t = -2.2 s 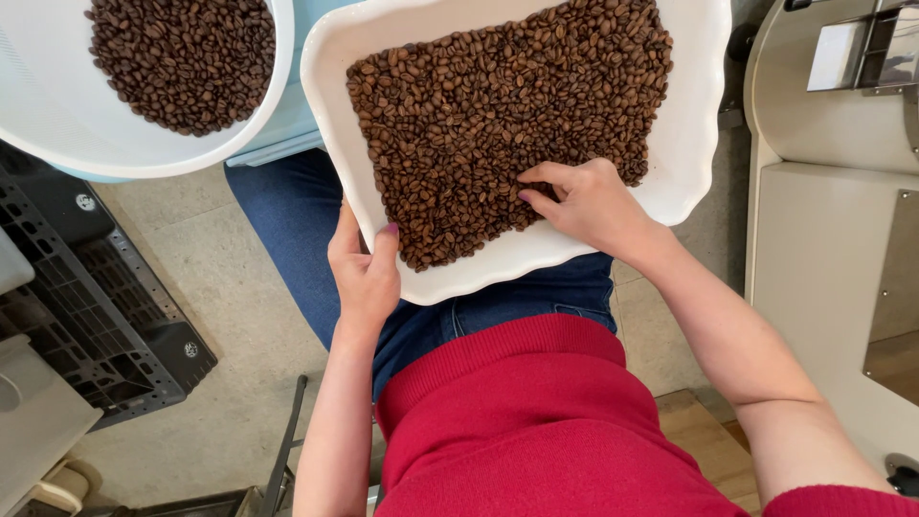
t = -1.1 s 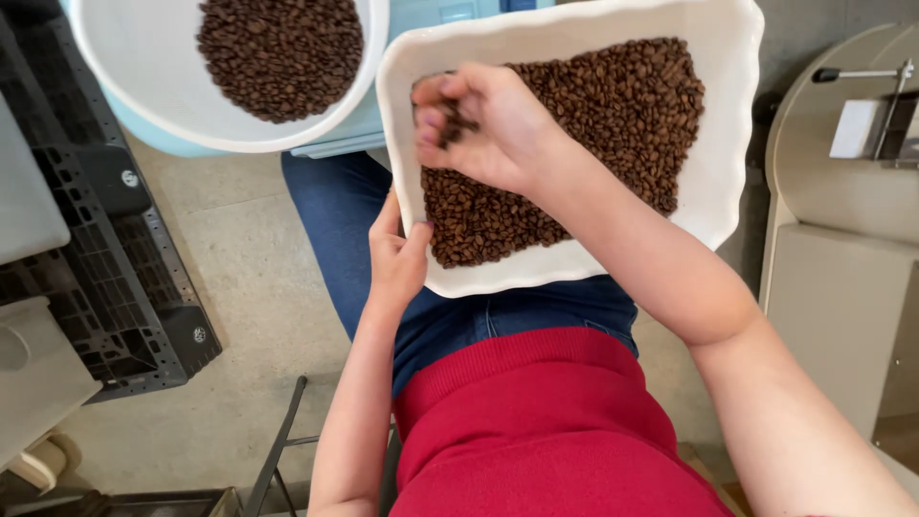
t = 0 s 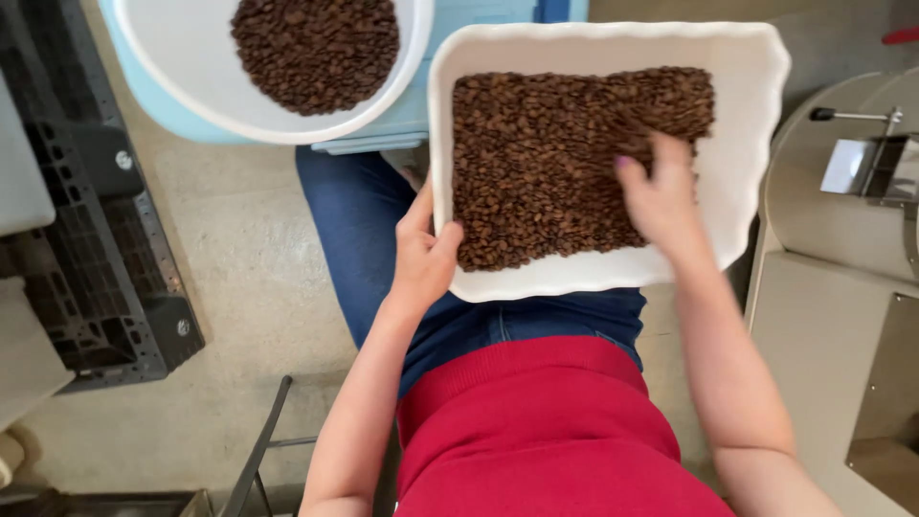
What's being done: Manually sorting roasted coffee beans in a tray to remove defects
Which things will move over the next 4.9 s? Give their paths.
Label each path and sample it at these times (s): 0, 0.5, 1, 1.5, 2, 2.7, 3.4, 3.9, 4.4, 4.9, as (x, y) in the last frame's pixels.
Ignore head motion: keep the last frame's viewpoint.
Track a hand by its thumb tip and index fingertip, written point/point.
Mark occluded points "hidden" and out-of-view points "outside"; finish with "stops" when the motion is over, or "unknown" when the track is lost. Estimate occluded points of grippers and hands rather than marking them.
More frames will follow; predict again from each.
right hand: (629, 162)/(642, 141) (646, 152)/(631, 126) (573, 177)/(564, 169) (600, 200)/(583, 190) (615, 223)/(596, 206) (577, 222)/(571, 222) (537, 167)/(527, 158) (531, 165)/(524, 165) (565, 181)/(547, 194) (522, 183)/(509, 181)

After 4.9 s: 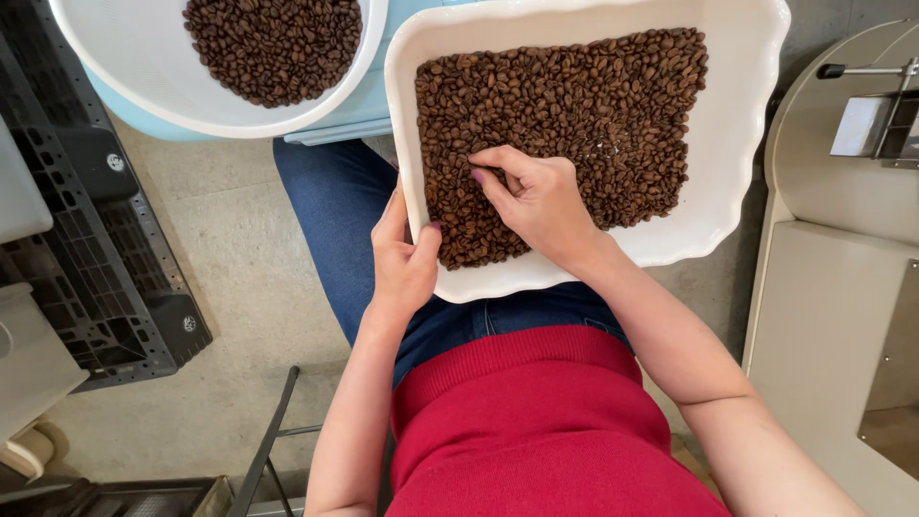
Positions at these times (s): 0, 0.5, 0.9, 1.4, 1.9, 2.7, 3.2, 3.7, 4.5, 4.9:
left hand: (428, 224)/(407, 158) (430, 225)/(409, 161) (431, 226)/(410, 165) (432, 224)/(412, 161) (427, 228)/(406, 165) (431, 223)/(409, 161) (443, 220)/(442, 173) (441, 219)/(441, 179) (436, 218)/(426, 159) (434, 221)/(424, 163)
right hand: (486, 170)/(472, 168) (494, 189)/(480, 187) (540, 220)/(535, 210) (651, 143)/(648, 136) (621, 138)/(618, 128) (645, 135)/(646, 132) (690, 136)/(684, 145) (698, 157)/(700, 162) (650, 205)/(639, 193) (672, 183)/(659, 178)

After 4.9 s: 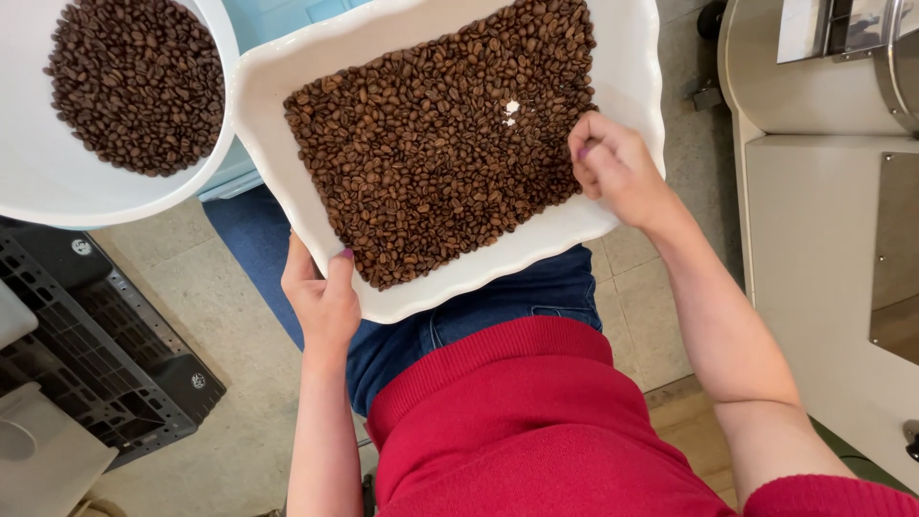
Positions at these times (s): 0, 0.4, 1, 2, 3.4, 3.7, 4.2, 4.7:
left hand: (342, 254)/(312, 202) (340, 255)/(332, 213) (341, 254)/(333, 217) (341, 255)/(334, 216) (340, 254)/(333, 218) (341, 256)/(325, 218) (343, 256)/(303, 205) (343, 256)/(300, 200)
right hand: (576, 156)/(563, 153) (586, 72)/(566, 78) (510, 107)/(506, 99) (556, 38)/(554, 33) (505, 109)/(492, 114) (497, 131)/(481, 133) (487, 157)/(474, 143) (498, 131)/(487, 137)

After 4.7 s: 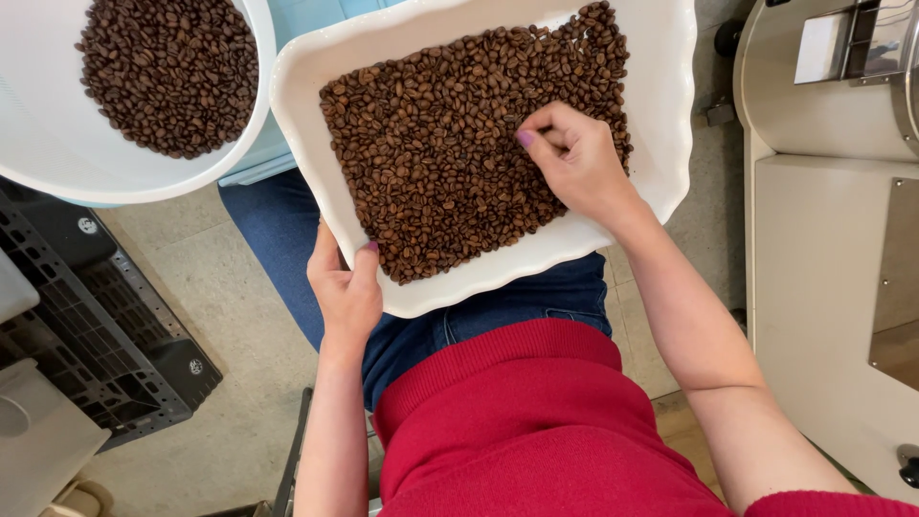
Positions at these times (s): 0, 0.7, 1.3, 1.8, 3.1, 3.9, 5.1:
right hand: (530, 134)/(518, 139) (512, 160)/(499, 152) (535, 150)/(516, 161) (502, 159)/(494, 156) (522, 161)/(509, 171) (503, 172)/(486, 172) (522, 151)/(505, 165)

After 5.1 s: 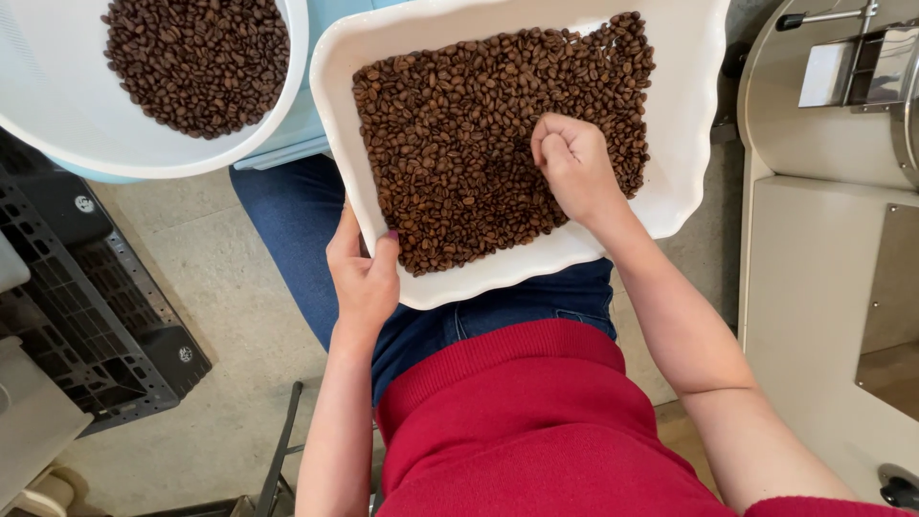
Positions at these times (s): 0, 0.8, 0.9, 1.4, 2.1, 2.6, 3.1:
right hand: (547, 151)/(530, 164) (525, 108)/(519, 98) (540, 101)/(532, 95) (507, 125)/(497, 121) (492, 140)/(489, 136) (499, 151)/(481, 166) (466, 159)/(457, 152)

